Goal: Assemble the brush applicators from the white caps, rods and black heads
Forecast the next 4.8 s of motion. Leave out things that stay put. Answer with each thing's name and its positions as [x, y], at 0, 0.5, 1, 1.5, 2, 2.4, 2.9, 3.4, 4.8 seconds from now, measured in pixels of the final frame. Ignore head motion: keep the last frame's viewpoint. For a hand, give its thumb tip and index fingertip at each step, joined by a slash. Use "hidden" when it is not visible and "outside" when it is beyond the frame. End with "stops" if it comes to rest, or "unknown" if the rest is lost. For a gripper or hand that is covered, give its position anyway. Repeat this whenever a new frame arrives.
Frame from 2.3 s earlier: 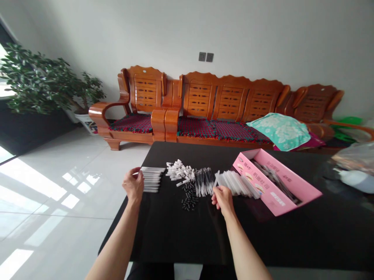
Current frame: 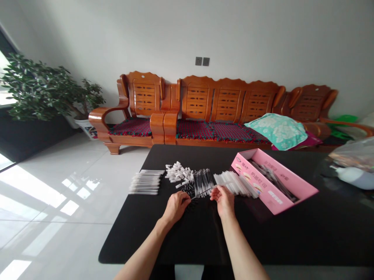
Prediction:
translucent white tube: [215, 189] [207, 185] [210, 189] [210, 189] [208, 185] stops
small black head: hidden hidden hidden [183, 190] [191, 193] [193, 193] [193, 192] [194, 191] hidden
left hand: [189, 200]/[191, 203] [201, 198]/[196, 200] [178, 189]/[180, 190] [181, 191]/[185, 189] [194, 192]/[192, 192] [195, 192]/[192, 192] [195, 191]/[193, 192] stops
right hand: [217, 186]/[217, 188] [203, 192]/[202, 193] [207, 193]/[206, 193] [206, 194]/[206, 194] [203, 188]/[203, 189] [201, 188]/[200, 190] stops

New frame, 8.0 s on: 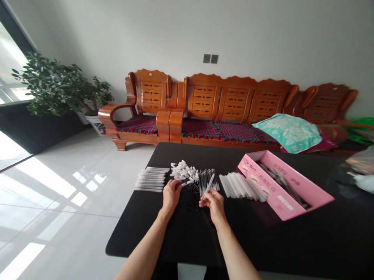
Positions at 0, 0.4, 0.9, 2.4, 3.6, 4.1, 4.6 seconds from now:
translucent white tube: [209, 186] [201, 185] [193, 190] [193, 191] [151, 173] [155, 173] hidden
left hand: [181, 185]/[182, 183] [182, 184]/[183, 184] [181, 180]/[182, 181] [190, 183]/[191, 183] [141, 169]/[142, 169] [168, 183]/[169, 180] [179, 188]/[181, 187]
right hand: [205, 193]/[204, 195] [206, 194]/[202, 196] [203, 197]/[199, 200] [200, 194]/[199, 201] [202, 194]/[199, 198] [226, 191]/[225, 192] [220, 190]/[220, 194]

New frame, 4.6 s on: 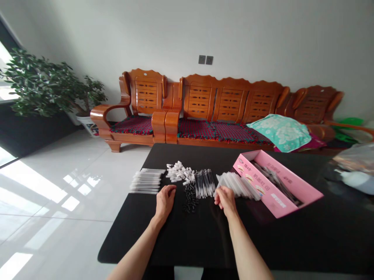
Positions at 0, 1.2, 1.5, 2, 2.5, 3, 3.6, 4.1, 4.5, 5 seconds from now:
translucent white tube: [219, 184] [219, 189] [221, 190] [219, 179] [210, 185] [212, 188] [213, 190] [213, 190] [208, 186] [207, 186]
thin dark rod: hidden [200, 181] [198, 184] [201, 188] [199, 194] hidden hidden hidden hidden hidden
left hand: [175, 190]/[177, 188] [198, 183]/[197, 185] [196, 185]/[197, 188] [191, 200]/[193, 200] [193, 198]/[196, 198] [182, 187]/[185, 182] [185, 193]/[187, 192] [187, 191]/[188, 190] [192, 192]/[191, 192] [193, 192]/[191, 192]
right hand: [216, 190]/[216, 194] [218, 192]/[217, 197] [219, 189]/[219, 194] [216, 179]/[215, 182] [208, 186]/[207, 188] [210, 191]/[210, 191] [210, 193]/[210, 194] [209, 192]/[209, 192] [202, 189]/[201, 190] [201, 188]/[201, 189]

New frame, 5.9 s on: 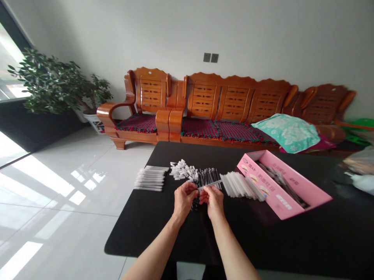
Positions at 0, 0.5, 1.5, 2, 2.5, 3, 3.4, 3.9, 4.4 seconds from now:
translucent white tube: [210, 184] [211, 185] [211, 185] [210, 185] [210, 185] [212, 185] [205, 186] [193, 187] [192, 188]
small white cap: hidden hidden hidden hidden [190, 182] [189, 181] [187, 179] [182, 178] [186, 181]
left hand: [200, 192]/[197, 189] [199, 188]/[197, 193] [199, 189]/[196, 189] [197, 187]/[196, 194] [198, 189]/[195, 196] [188, 182]/[190, 180] [188, 180]/[187, 179] [183, 179]/[183, 179] [186, 178]/[188, 178]
right hand: [204, 186]/[204, 190] [204, 186]/[204, 190] [204, 186]/[204, 190] [203, 186]/[203, 190] [203, 187]/[203, 190] [205, 191]/[206, 193] [206, 193]/[204, 195] [202, 194]/[199, 197] [199, 193]/[197, 197]

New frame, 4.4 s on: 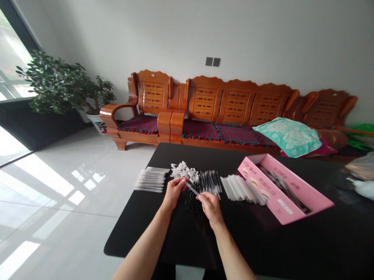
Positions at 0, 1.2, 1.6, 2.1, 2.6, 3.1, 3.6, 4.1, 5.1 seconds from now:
translucent white tube: [193, 190] [156, 171] [152, 173] [154, 172] hidden hidden hidden hidden hidden
translucent white tube: hidden hidden hidden hidden [224, 185] [220, 188] [219, 190] [219, 191] [217, 188]
thin dark rod: hidden hidden hidden hidden hidden hidden [203, 185] [196, 182] [199, 194]
left hand: [187, 180]/[189, 180] [150, 169]/[150, 168] [139, 170]/[139, 170] [142, 172]/[142, 169] [170, 187]/[172, 184] [180, 189]/[182, 188] [203, 195]/[202, 193] [191, 187]/[192, 190] [190, 198]/[191, 199]
right hand: [199, 195]/[197, 200] [205, 191]/[203, 197] [206, 192]/[203, 197] [208, 194]/[206, 198] [227, 191]/[227, 193] [218, 189]/[218, 194] [217, 192]/[215, 195] [217, 192]/[216, 194] [215, 188]/[215, 190]

